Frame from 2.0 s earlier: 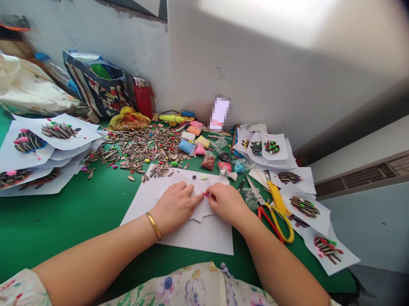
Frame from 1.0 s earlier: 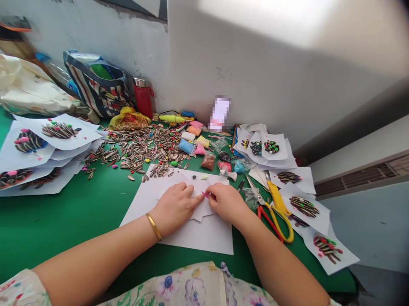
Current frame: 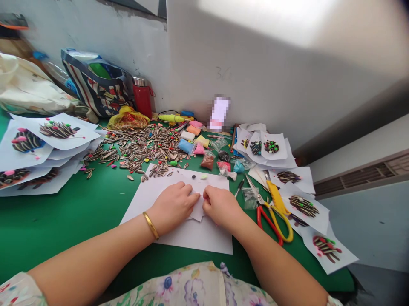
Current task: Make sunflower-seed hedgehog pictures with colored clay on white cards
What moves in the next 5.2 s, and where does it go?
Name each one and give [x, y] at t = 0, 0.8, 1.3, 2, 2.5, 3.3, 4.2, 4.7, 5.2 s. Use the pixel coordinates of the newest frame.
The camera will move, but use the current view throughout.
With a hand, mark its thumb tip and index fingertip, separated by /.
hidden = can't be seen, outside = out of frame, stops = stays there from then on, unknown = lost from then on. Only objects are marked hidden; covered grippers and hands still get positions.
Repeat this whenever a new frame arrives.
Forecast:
white card with hedgehog outline: [197, 205] [197, 205] [197, 205] [197, 205] [197, 205] [199, 201] [200, 197] [196, 197] [193, 185]
pink plastic sculpting tool: [205, 196] [210, 191] [209, 190] [203, 191] [203, 191] [206, 191] [212, 196] [213, 195] [219, 176]
left hand: [194, 202]/[194, 201] [194, 203]/[203, 195] [193, 201]/[200, 193] [192, 201]/[194, 198] [194, 207]/[192, 199] [193, 209]/[194, 198] [194, 209]/[198, 180] [189, 193]/[191, 177] [183, 172]/[182, 177]
right hand: [208, 199]/[206, 199] [213, 194]/[210, 193] [212, 194]/[207, 189] [207, 192]/[202, 192] [206, 191]/[202, 192] [209, 191]/[208, 191] [209, 200]/[215, 195] [210, 198]/[213, 189] [214, 180]/[215, 184]

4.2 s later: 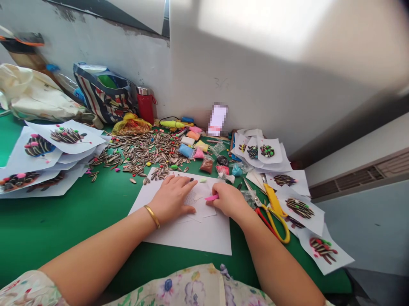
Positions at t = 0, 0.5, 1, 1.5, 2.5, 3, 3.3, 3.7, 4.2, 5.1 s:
white card with hedgehog outline: [200, 199] [196, 199] [193, 187] [197, 202] [201, 205] stops
pink plastic sculpting tool: [212, 198] [212, 197] [218, 179] [215, 183] [214, 180] [201, 191] [201, 191] [198, 193] [198, 192] [203, 189]
left hand: [194, 211]/[198, 183] [189, 196]/[192, 180] [184, 174]/[183, 179] [198, 190]/[197, 187] [200, 194]/[199, 193] [200, 196]/[199, 196] [201, 197]/[199, 196] [201, 195]/[199, 197] [201, 195]/[198, 199] [200, 193]/[200, 193]
right hand: [208, 203]/[214, 197] [209, 200]/[213, 192] [213, 182]/[214, 186] [211, 187]/[215, 193] [214, 186]/[212, 178] [209, 192]/[200, 190] [209, 191]/[201, 190] [208, 193]/[200, 193] [207, 194]/[200, 192] [210, 190]/[203, 188]

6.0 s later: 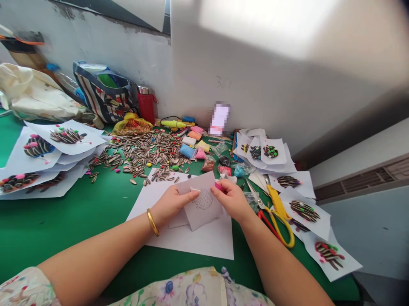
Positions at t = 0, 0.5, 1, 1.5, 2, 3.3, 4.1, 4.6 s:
pink plastic sculpting tool: [218, 185] [217, 187] [216, 191] [207, 187] [200, 192] [205, 187] [223, 184] [223, 184]
left hand: [199, 191]/[202, 188] [193, 184]/[201, 185] [194, 188]/[198, 192] [201, 196]/[201, 191] [201, 196]/[201, 194] [201, 196]/[201, 191] [197, 187]/[199, 191] [200, 193]/[198, 191]
right hand: [212, 188]/[212, 192] [212, 188]/[213, 192] [214, 192]/[211, 193] [216, 189]/[209, 184] [211, 194]/[204, 191] [214, 191]/[208, 188] [218, 185]/[220, 190] [218, 185]/[220, 190]

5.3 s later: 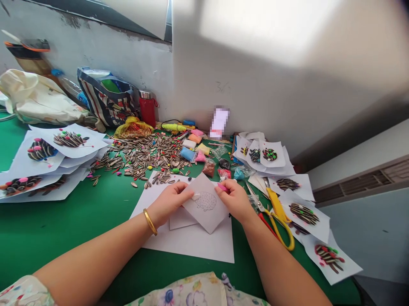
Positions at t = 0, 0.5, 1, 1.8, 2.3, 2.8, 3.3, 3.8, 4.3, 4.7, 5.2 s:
white card with hedgehog outline: [206, 202] [204, 218] [201, 212] [196, 214] stops
pink plastic sculpting tool: [222, 187] [215, 196] [218, 189] hidden hidden [229, 193] stops
small dark clay lump: hidden [190, 179] [190, 179] hidden hidden [200, 197] [200, 202] stops
left hand: [198, 192]/[195, 194] [193, 199]/[189, 199] [184, 198]/[180, 197] [193, 179]/[191, 183] [194, 185]/[197, 181] [200, 200]/[199, 197] [198, 200]/[198, 205] [199, 200]/[197, 206] [199, 201]/[197, 207] stops
right hand: [217, 188]/[219, 193] [211, 197]/[214, 199] [224, 190]/[223, 195] [209, 199]/[205, 193] [210, 196]/[205, 190] [197, 205]/[198, 197] [200, 205]/[196, 201] [201, 204]/[197, 203] stops

